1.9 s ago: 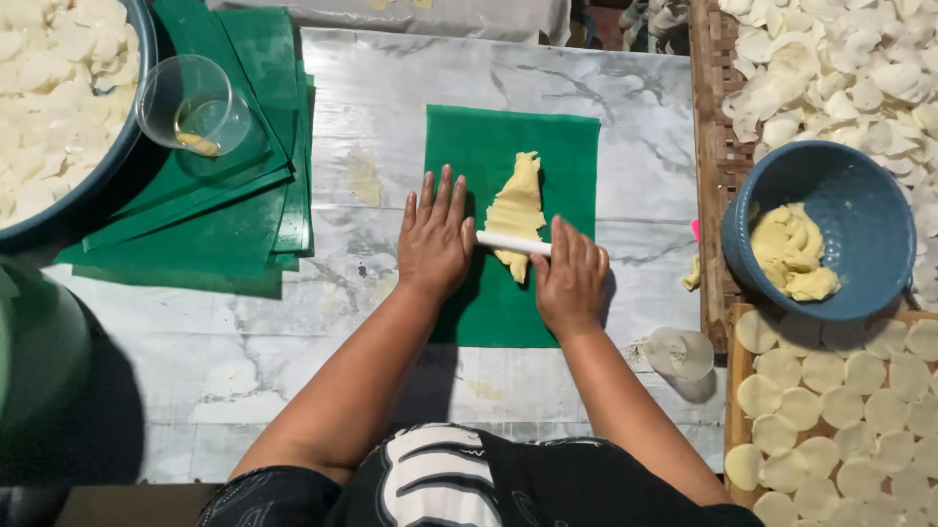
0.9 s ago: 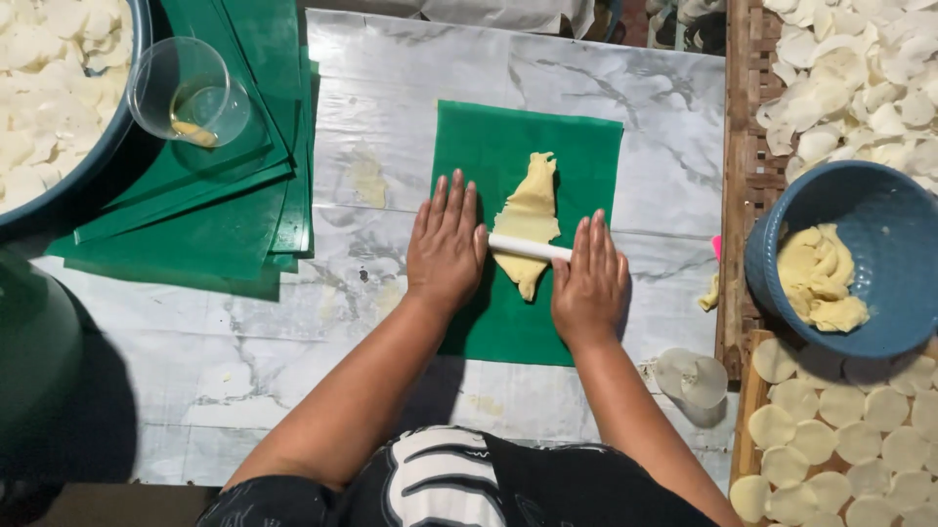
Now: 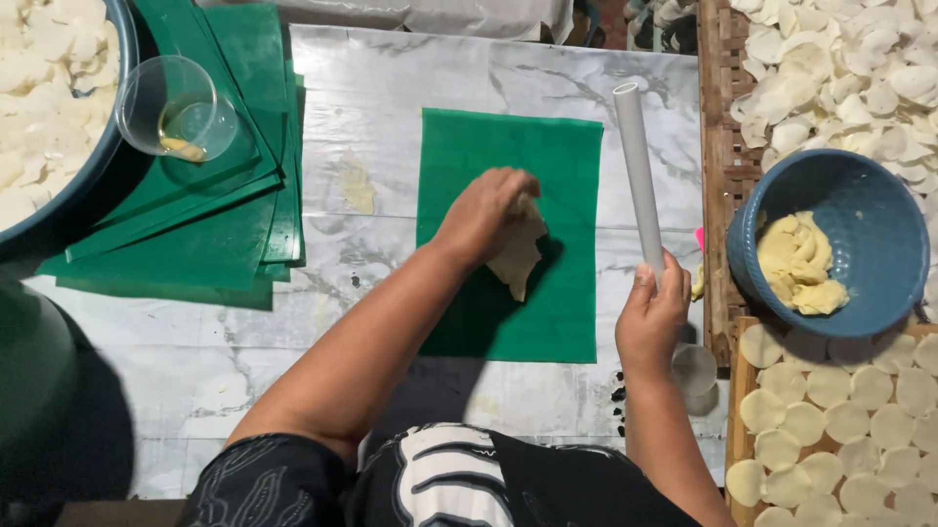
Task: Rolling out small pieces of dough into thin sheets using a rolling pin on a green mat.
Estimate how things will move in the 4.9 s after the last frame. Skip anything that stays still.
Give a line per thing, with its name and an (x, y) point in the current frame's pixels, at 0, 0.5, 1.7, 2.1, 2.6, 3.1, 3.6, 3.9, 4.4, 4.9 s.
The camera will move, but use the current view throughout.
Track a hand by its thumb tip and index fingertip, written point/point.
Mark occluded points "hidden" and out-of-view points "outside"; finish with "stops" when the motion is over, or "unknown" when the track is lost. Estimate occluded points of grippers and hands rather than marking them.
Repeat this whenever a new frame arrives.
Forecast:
white rolling pin: (640, 187) (528, 233) (508, 220) (503, 256) (502, 213) (506, 261) (501, 265) (503, 237) (502, 231) (506, 279)
left hand: (528, 216)/(531, 194) (483, 202)/(480, 157) (466, 179)/(446, 142) (460, 259)/(446, 218) (461, 169)/(442, 131) (462, 215)/(449, 172) (463, 243)/(447, 200) (461, 192)/(445, 151) (459, 185)/(440, 143) (460, 275)/(451, 239)
right hand: (646, 268)/(658, 249) (551, 249)/(565, 221) (539, 194)/(562, 162) (533, 279)/(562, 238) (534, 186)/(559, 155) (556, 247)/(564, 214) (537, 258)/(565, 224) (538, 211)/(564, 170) (540, 201)/(561, 162) (543, 295)/(547, 261)

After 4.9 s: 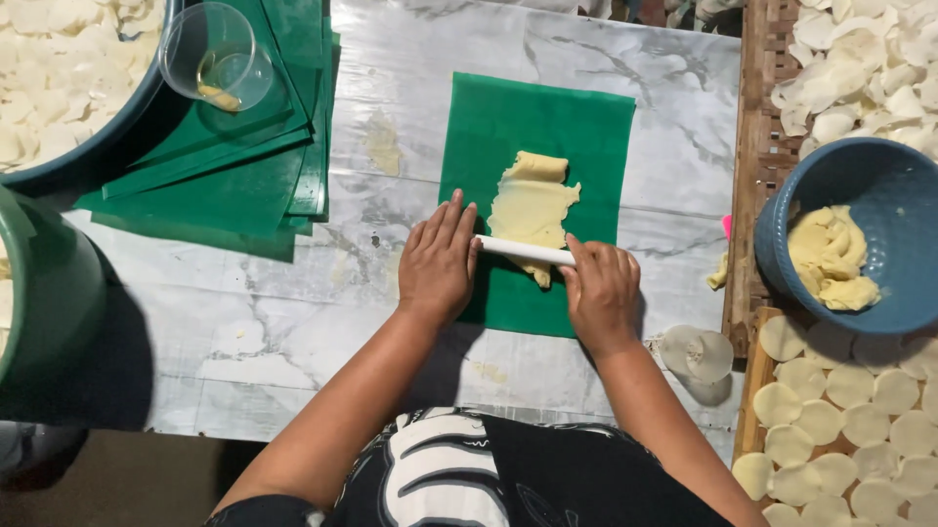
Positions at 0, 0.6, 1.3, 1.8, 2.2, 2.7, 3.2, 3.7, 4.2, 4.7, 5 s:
white rolling pin: (525, 250) (526, 216) (524, 241) (524, 251) (522, 245) (516, 280) (523, 267) (524, 237) (517, 240) (516, 227) (516, 269)
left hand: (479, 243)/(473, 207) (489, 172)/(477, 130) (485, 208)/(476, 167) (483, 236)/(472, 194) (483, 234)/(470, 197) (477, 255)/(469, 216) (486, 220)/(480, 175) (482, 183)/(468, 139) (473, 194)/(463, 151) (474, 182)/(460, 138) (473, 268)/(467, 224)
right hand: (561, 270)/(568, 236) (560, 193)/(583, 156) (559, 232)/(584, 198) (550, 258)/(580, 218) (545, 255)/(575, 214) (547, 289)/(577, 253) (578, 251)/(587, 274) (568, 197)/(597, 157) (562, 205)/(579, 162) (560, 194)/(580, 152) (561, 274)/(577, 238)

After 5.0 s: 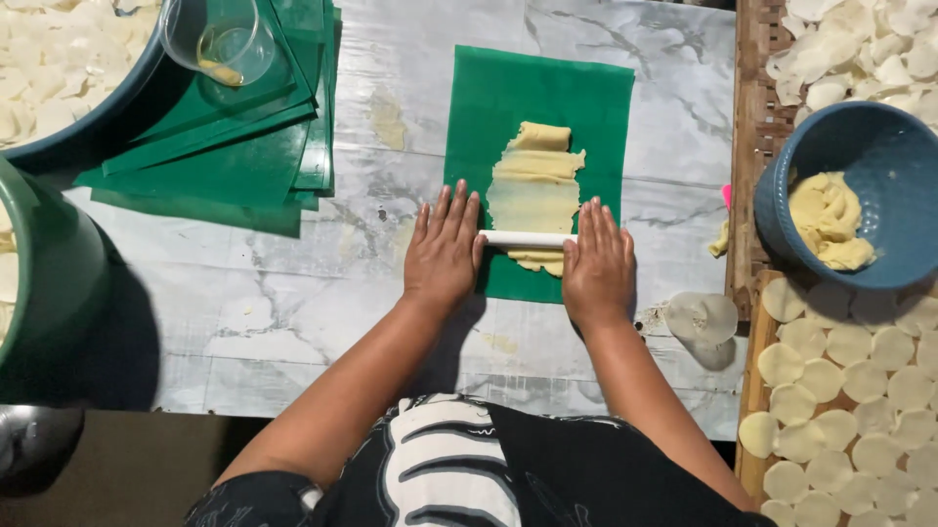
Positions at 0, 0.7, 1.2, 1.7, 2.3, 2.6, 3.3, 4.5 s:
white rolling pin: (525, 239) (535, 192) (535, 186) (538, 155) (535, 159) (536, 188) (525, 241) (537, 170)
left hand: (483, 238)/(475, 195) (499, 140)/(483, 101) (497, 109)/(490, 71) (497, 120)/(489, 76) (497, 123)/(486, 79) (491, 155)/(476, 118) (486, 229)/(477, 186) (501, 98)/(487, 54)
right hand: (570, 242)/(584, 207) (573, 156)/(596, 117) (584, 142)/(603, 125) (590, 132)/(605, 97) (579, 141)/(597, 107) (586, 181)/(602, 158) (570, 242)/(588, 207) (571, 116)/(601, 77)

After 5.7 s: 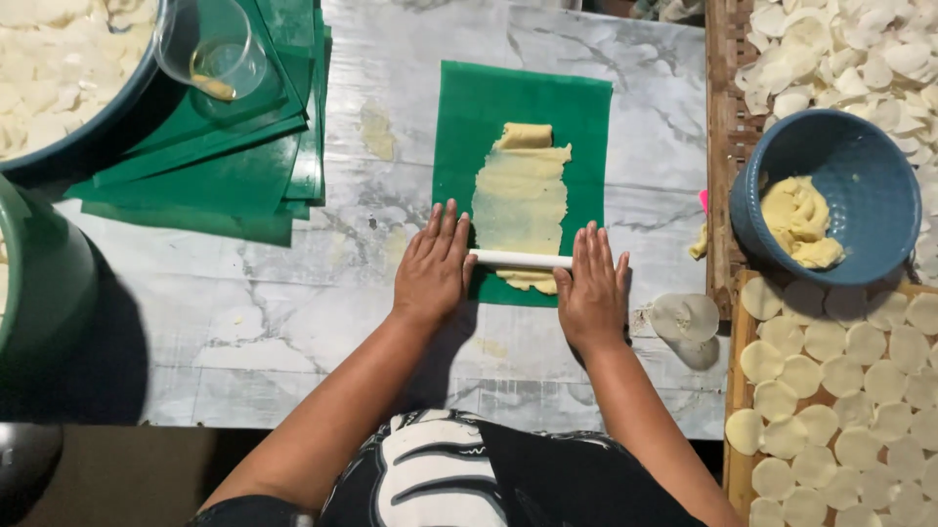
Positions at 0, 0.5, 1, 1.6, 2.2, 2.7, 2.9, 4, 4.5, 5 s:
white rolling pin: (519, 259) (520, 265) (514, 257) (511, 269) (511, 238) (513, 274) (511, 264) (508, 221) (506, 220) (517, 174)
left hand: (475, 256)/(466, 217) (482, 261)/(484, 228) (468, 211)/(461, 171) (468, 242)/(459, 201) (469, 192)/(457, 153) (471, 269)/(462, 228) (473, 255)/(462, 217) (463, 163)/(445, 128) (475, 208)/(456, 170) (474, 111)/(456, 68)
right hand: (556, 269)/(579, 231) (565, 286)/(560, 254) (555, 230)/(569, 197) (549, 264)/(571, 225) (552, 208)/(565, 173) (554, 276)/(575, 239) (549, 253)/(572, 220) (543, 164)/(563, 127) (537, 212)/(562, 176) (554, 124)/(568, 93)

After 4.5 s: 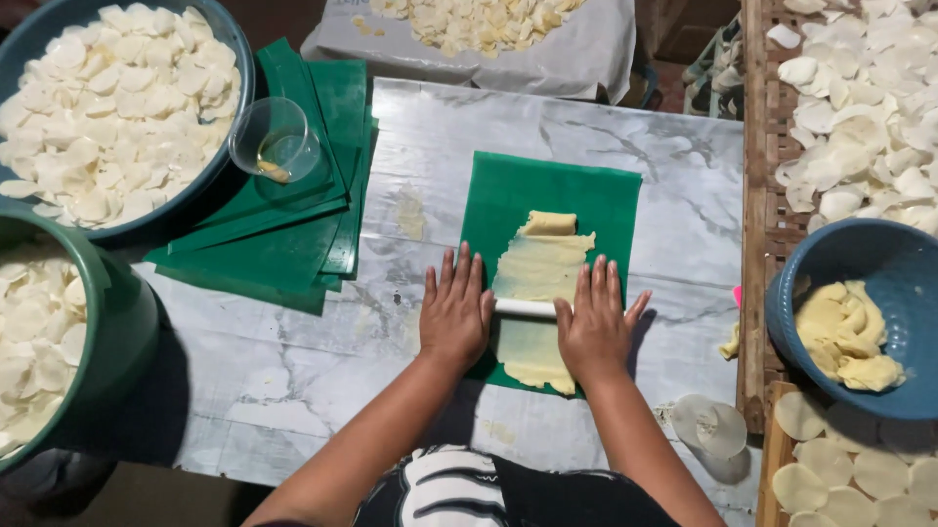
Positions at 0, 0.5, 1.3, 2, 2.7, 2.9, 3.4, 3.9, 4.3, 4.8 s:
white rolling pin: (525, 307) (537, 266) (535, 260) (552, 232) (556, 212) (553, 216) (549, 230) (550, 233) (664, 194) (640, 187)
flat piece of yellow dough: (538, 300) (540, 301) (541, 292) (542, 293) (543, 290) (545, 290) (544, 287) (545, 282) (548, 292) (548, 301)
left hand: (494, 294)/(479, 255) (498, 205)/(484, 165) (496, 253)/(487, 215) (512, 192)/(502, 158) (516, 170)/(506, 125) (512, 176)/(502, 137) (513, 202)/(503, 162) (513, 208)/(506, 166) (552, 192)/(555, 179) (540, 243)/(554, 238)
right hand: (557, 301)/(584, 267) (577, 220)/(592, 191) (563, 272)/(598, 236) (571, 251)/(590, 235) (604, 196)/(612, 215) (597, 197)/(603, 215) (590, 230)/(609, 203) (573, 248)/(596, 211) (669, 269)/(681, 258) (661, 260)/(673, 249)

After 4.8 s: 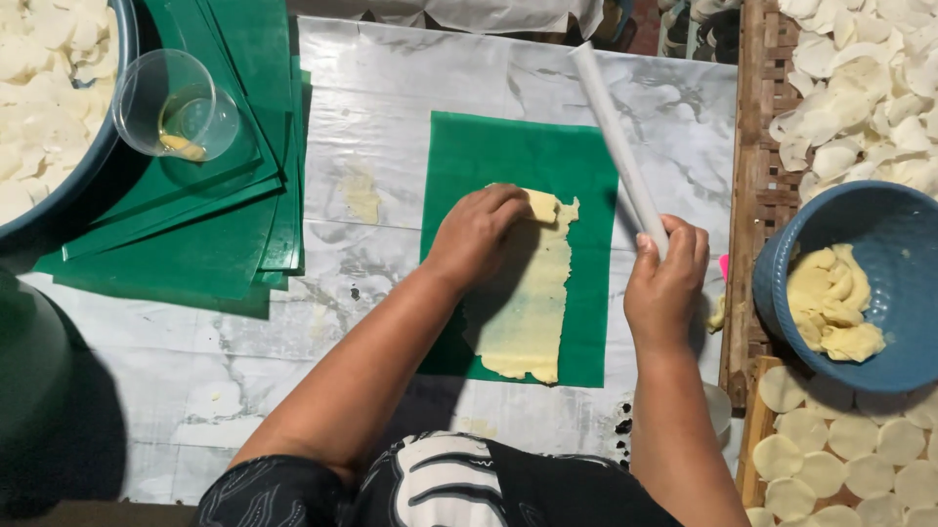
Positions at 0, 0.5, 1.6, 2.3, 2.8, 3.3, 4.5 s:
white rolling pin: (623, 154) (522, 207) (516, 232) (518, 208) (518, 184) (513, 198) (513, 202)
flat piece of yellow dough: (522, 287) (516, 282) (517, 276) (517, 273) (519, 265) stops
left hand: (511, 221)/(526, 216) (469, 183)/(460, 142) (467, 190)/(451, 145) (465, 183)/(452, 130) (467, 146)/(453, 98) (464, 172)/(448, 133) (462, 157)/(445, 113)
right hand: (645, 237)/(658, 226) (559, 215)/(576, 176) (554, 217)/(572, 234) (570, 201)/(591, 164) (560, 158)/(585, 121) (554, 194)/(582, 156) (559, 164)/(581, 124)

